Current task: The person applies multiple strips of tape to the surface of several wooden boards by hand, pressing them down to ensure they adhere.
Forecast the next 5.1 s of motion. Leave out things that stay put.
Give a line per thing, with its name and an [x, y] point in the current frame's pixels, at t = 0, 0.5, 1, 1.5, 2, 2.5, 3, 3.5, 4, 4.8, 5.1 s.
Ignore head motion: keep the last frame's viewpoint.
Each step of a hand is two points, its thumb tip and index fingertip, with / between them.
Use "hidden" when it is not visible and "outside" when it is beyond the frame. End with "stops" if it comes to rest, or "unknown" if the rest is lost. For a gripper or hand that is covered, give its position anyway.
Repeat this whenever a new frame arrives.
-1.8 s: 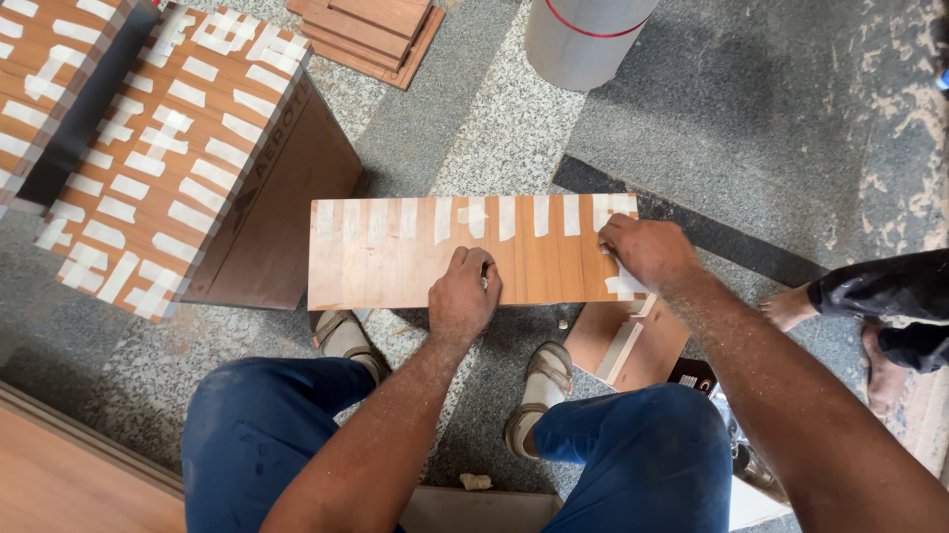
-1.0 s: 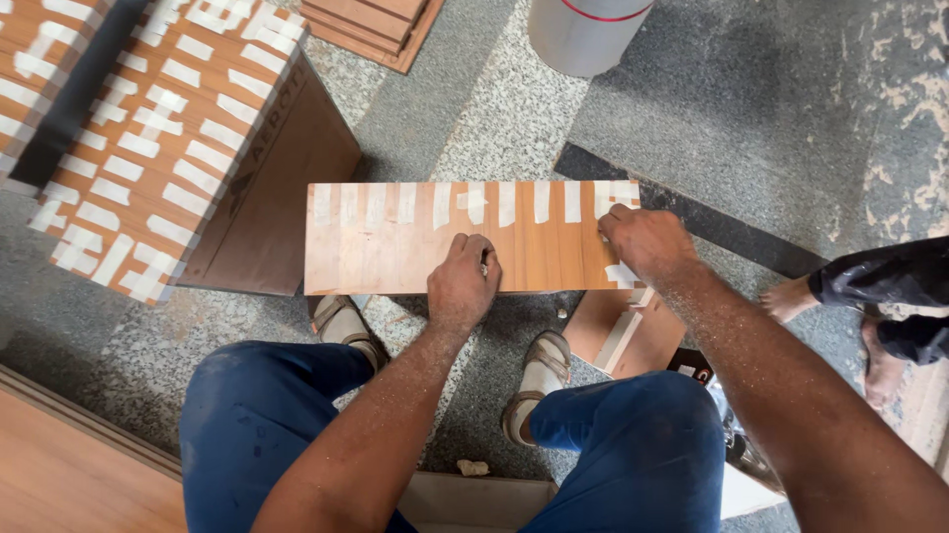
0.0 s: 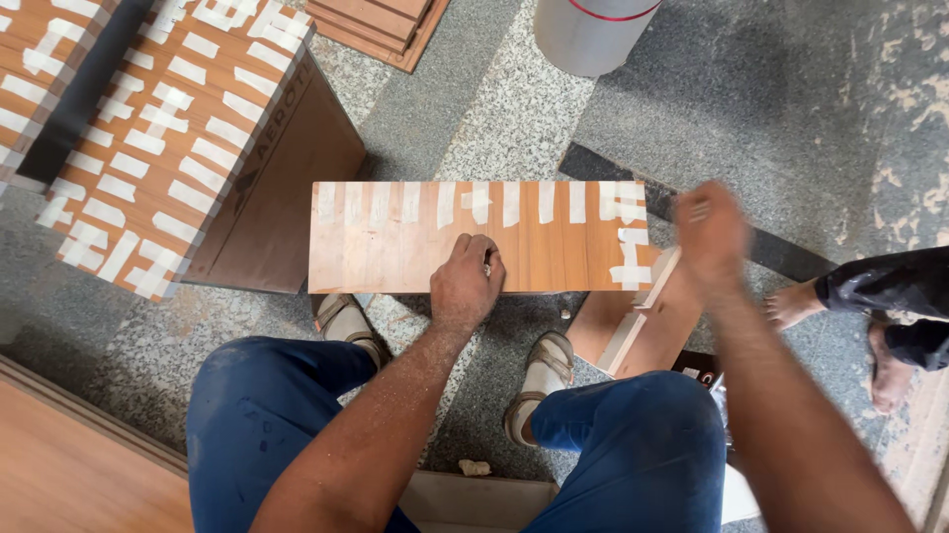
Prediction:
short white masking tape strip: [633, 235] [628, 235] [633, 232] [609, 309] [689, 290] hidden hidden hidden hidden hidden hidden
short white masking tape strip: [630, 275] [630, 275] [630, 275] [630, 275] [630, 275] [626, 270] [626, 276] [625, 281] [631, 277] [600, 326] [667, 316]
right hand: [677, 193]/[688, 194] [626, 234]/[637, 236] [617, 232]/[631, 233] [632, 282]/[628, 289] [708, 264]/[696, 269] [625, 270]/[632, 264] [622, 281]/[627, 275] [645, 298]/[630, 274] [608, 277]/[634, 290] [612, 316]/[603, 316] [674, 310]/[679, 305]

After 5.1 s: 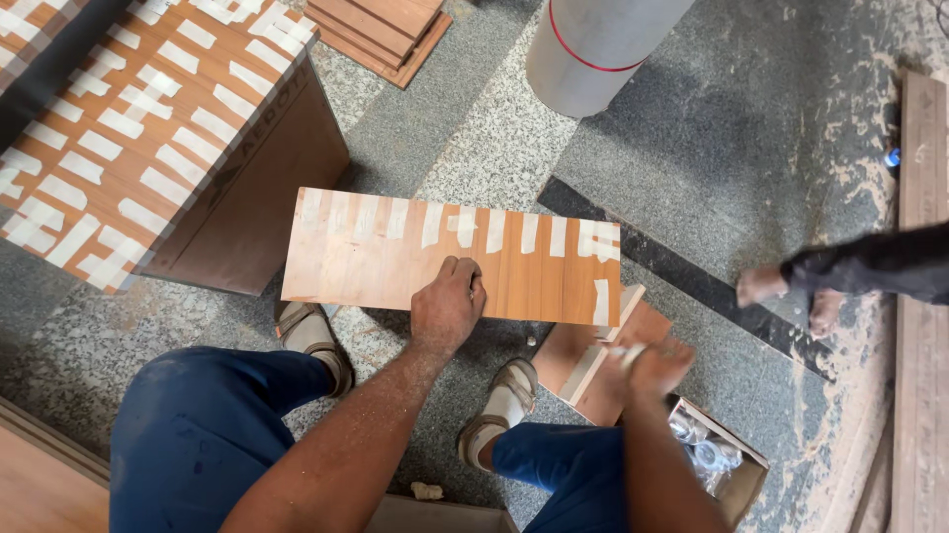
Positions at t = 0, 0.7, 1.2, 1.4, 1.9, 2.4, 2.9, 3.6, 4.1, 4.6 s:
white masking tape strip: [601, 302] [596, 305] [590, 307] [592, 309] [592, 306] [583, 351] [582, 364] [608, 347] hidden hidden
left hand: [478, 283]/[471, 276] [478, 288]/[469, 281] [476, 290]/[466, 280] [474, 291]/[466, 280] [475, 291]/[467, 281] [475, 292]/[467, 282] [473, 288]/[466, 277] [473, 274]/[464, 268] [437, 258]/[448, 234] [464, 226]/[464, 205]
right hand: [633, 348]/[639, 344] [603, 288]/[607, 285] [598, 297]/[605, 289] [597, 296]/[602, 292] [596, 286]/[604, 290] [587, 379]/[589, 379] [568, 342]/[568, 344] [631, 325]/[624, 319] [558, 259]/[555, 261] [505, 264]/[517, 282]

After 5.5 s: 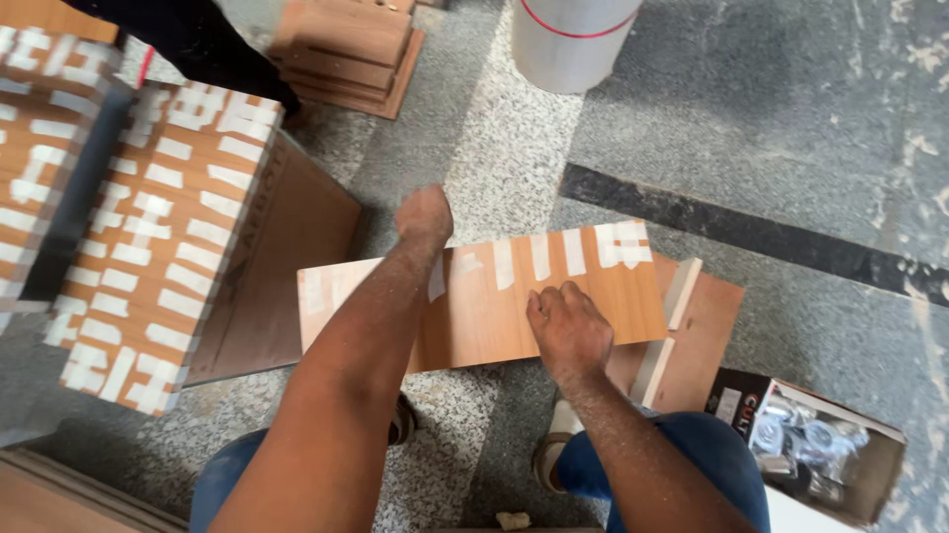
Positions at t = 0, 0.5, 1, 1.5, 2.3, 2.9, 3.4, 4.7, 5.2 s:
white masking tape strip: [436, 277] [436, 277] [429, 273] [431, 274] [428, 264] [422, 252] hidden hidden hidden
left hand: [442, 203]/[440, 201] [418, 305]/[405, 299] [418, 305]/[402, 300] [422, 306]/[399, 302] [416, 306]/[431, 280] [423, 247]/[418, 243] [424, 241]/[418, 233] [390, 308]/[380, 297] [387, 296]/[380, 272]

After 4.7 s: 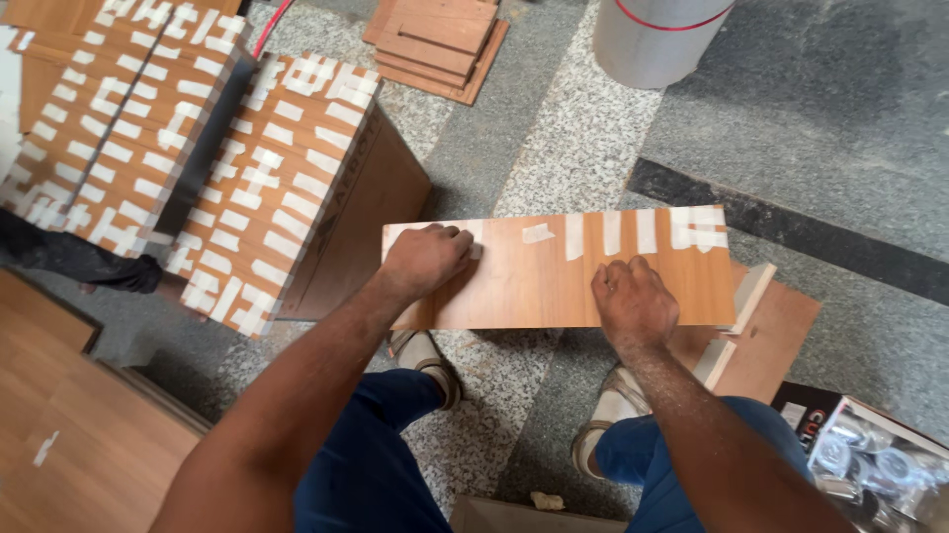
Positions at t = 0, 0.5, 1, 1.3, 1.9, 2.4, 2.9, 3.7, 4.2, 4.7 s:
white masking tape strip: [473, 240] [474, 232] [472, 195] [474, 200] hidden hidden hidden hidden hidden hidden
left hand: [469, 257]/[460, 248] [467, 247]/[462, 225] [479, 198]/[473, 193] [480, 198]/[470, 193] [433, 149]/[439, 148] [447, 266]/[430, 263] [446, 256]/[433, 254] [442, 243]/[434, 226] [454, 204]/[447, 195] [446, 167]/[450, 166]
right hand: [597, 268]/[613, 277] [594, 267]/[610, 280] [540, 259]/[558, 259] stops

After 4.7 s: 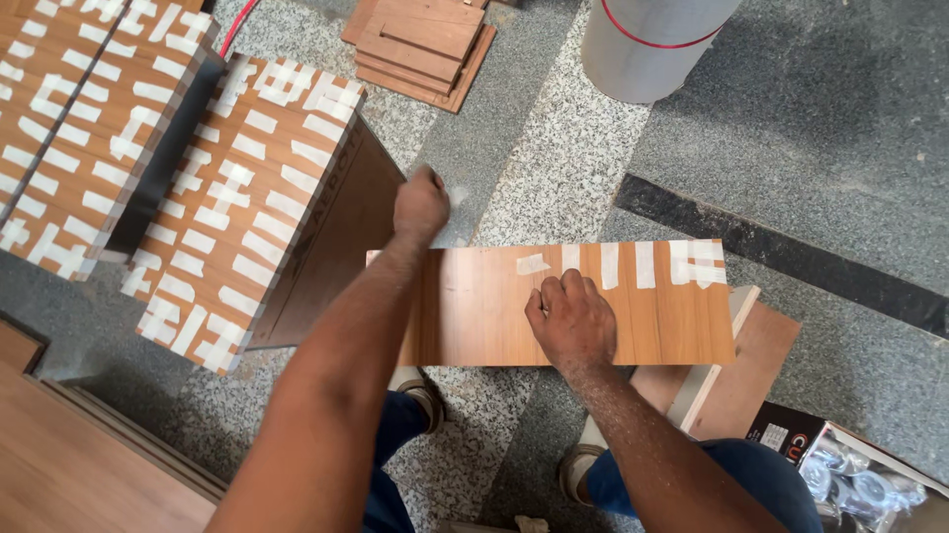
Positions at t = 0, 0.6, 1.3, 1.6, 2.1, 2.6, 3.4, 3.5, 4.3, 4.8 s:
white masking tape strip: [403, 281] [396, 286] [406, 283] [411, 265] [402, 253] hidden hidden hidden hidden hidden
left hand: [434, 192]/[438, 191] [411, 299]/[392, 297] [409, 298]/[399, 293] [404, 278]/[392, 261] [405, 249]/[398, 246] [418, 239]/[411, 227] [376, 277]/[378, 282] [387, 299]/[376, 297] [381, 295]/[376, 285] [373, 265]/[370, 260]

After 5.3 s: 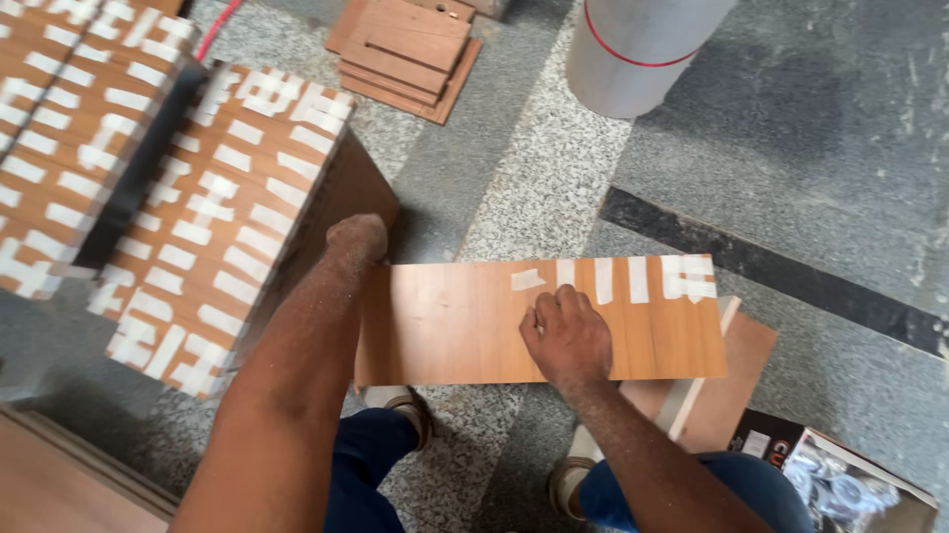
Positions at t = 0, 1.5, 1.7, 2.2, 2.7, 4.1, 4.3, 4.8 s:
white masking tape strip: [565, 272] [565, 272] [565, 272] [565, 272] [565, 272] [560, 266] [564, 267] [564, 240]
left hand: [387, 253]/[378, 240] [500, 327]/[502, 342] [501, 329]/[503, 344] [503, 330]/[502, 342] [501, 332]/[500, 340] [497, 332]/[496, 334] stops
right hand: [533, 314]/[548, 315] [556, 317]/[576, 311] [554, 310]/[572, 304] [554, 312]/[570, 303] [565, 301]/[570, 283] [550, 293]/[555, 270] [556, 290]/[565, 284] [548, 238]/[554, 236]

